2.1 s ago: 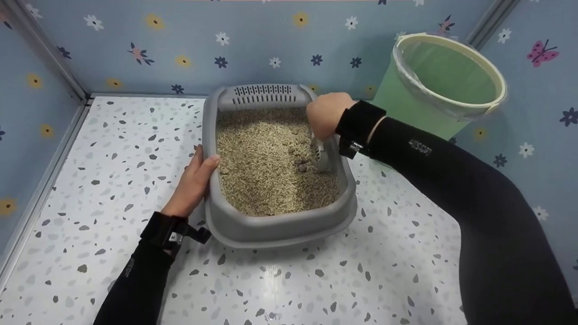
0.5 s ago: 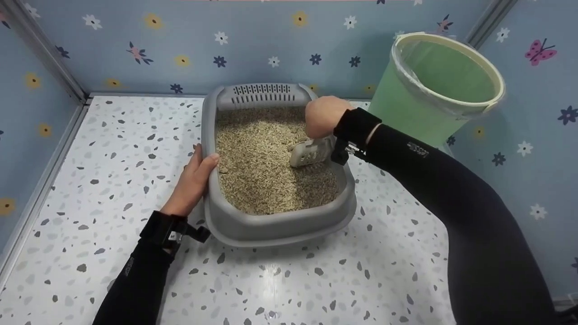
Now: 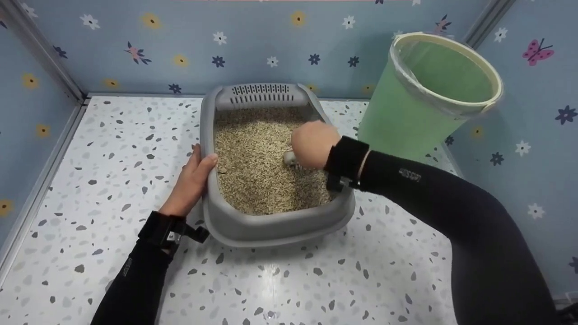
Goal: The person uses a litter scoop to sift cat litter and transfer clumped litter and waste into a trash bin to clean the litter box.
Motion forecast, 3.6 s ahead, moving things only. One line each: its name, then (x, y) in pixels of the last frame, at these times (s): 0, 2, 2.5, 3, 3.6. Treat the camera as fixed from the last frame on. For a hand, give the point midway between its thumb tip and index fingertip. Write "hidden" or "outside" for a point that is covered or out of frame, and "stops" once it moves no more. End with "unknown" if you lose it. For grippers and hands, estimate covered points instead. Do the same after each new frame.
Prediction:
white slotted litter scoop: (291, 159) hidden hidden (275, 126) (280, 116)
clumps of soiled litter: hidden hidden hidden (274, 127) (279, 116)

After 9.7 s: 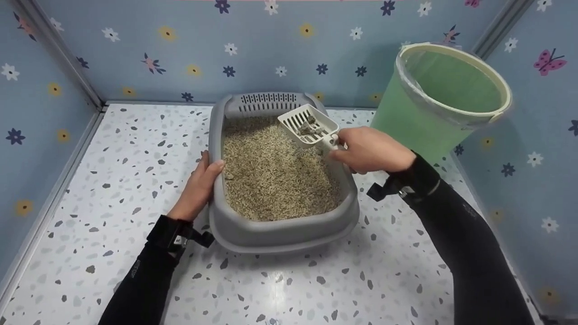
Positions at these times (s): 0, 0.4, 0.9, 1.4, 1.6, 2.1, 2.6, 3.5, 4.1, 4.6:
white slotted litter scoop: (311, 127) (322, 115) (342, 97) (394, 66) (419, 55) (449, 60) (442, 71) (440, 67) (397, 56) (297, 131)
clumps of soiled litter: (311, 128) (321, 117) (341, 97) (390, 65) (416, 55) (447, 58) (441, 69) hidden hidden hidden
right hand: (327, 150) (338, 138) (357, 120) (403, 95) (428, 87) (453, 84) (449, 94) (461, 89) (411, 82) (316, 133)

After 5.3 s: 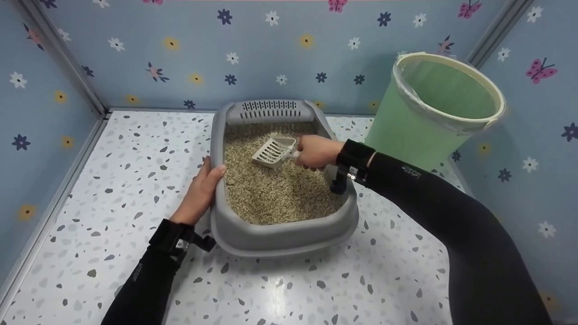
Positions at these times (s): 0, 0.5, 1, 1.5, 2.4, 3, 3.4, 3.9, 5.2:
white slotted litter scoop: (276, 152) (278, 153) (289, 162) stops
gray plastic litter box: (283, 178) (283, 178) (283, 178) (283, 178) (282, 177) (281, 177) (272, 176) (272, 177) (259, 174)
left hand: (208, 154) (208, 154) (208, 155) (208, 155) (217, 186) (212, 175) (206, 165) (201, 194) (200, 196)
right hand: (292, 161) (299, 168) (292, 148) (328, 123) (320, 139) (321, 141) (322, 152) (325, 138) (339, 139)

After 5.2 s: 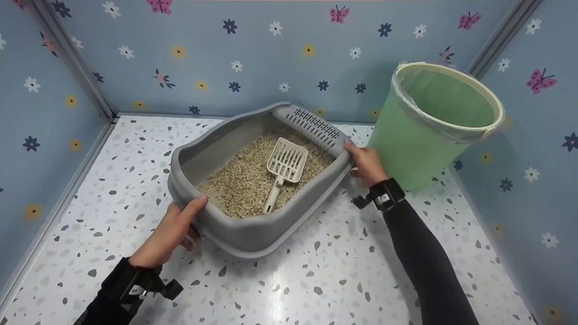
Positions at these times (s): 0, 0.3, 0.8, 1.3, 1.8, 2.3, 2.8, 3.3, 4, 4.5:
gray plastic litter box: (259, 179) (262, 172) (266, 168) (267, 164) (269, 162) (270, 160) (271, 161) (272, 161) (275, 164) (277, 164)
left hand: (201, 199) (187, 169) (185, 180) (185, 171) (188, 172) (204, 164) (219, 169) (231, 184) (216, 162) (226, 173)
right hand: (339, 146) (342, 160) (347, 158) (347, 169) (345, 179) (345, 178) (345, 178) (348, 160) (345, 183) (338, 172)

